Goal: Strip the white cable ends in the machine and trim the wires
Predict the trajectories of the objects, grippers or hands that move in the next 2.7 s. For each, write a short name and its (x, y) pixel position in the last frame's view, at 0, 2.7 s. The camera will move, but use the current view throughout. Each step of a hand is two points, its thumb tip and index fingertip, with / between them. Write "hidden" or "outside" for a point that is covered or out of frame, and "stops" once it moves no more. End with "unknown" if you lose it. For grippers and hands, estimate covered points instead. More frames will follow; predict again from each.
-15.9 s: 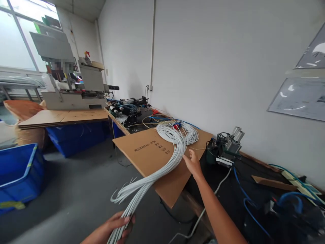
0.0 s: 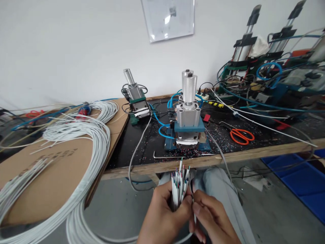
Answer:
bundle of white cables: (95, 166) (103, 164)
left hand: (198, 197)/(192, 202) (188, 189)/(183, 198)
right hand: (194, 203)/(189, 220) (182, 198)/(177, 221)

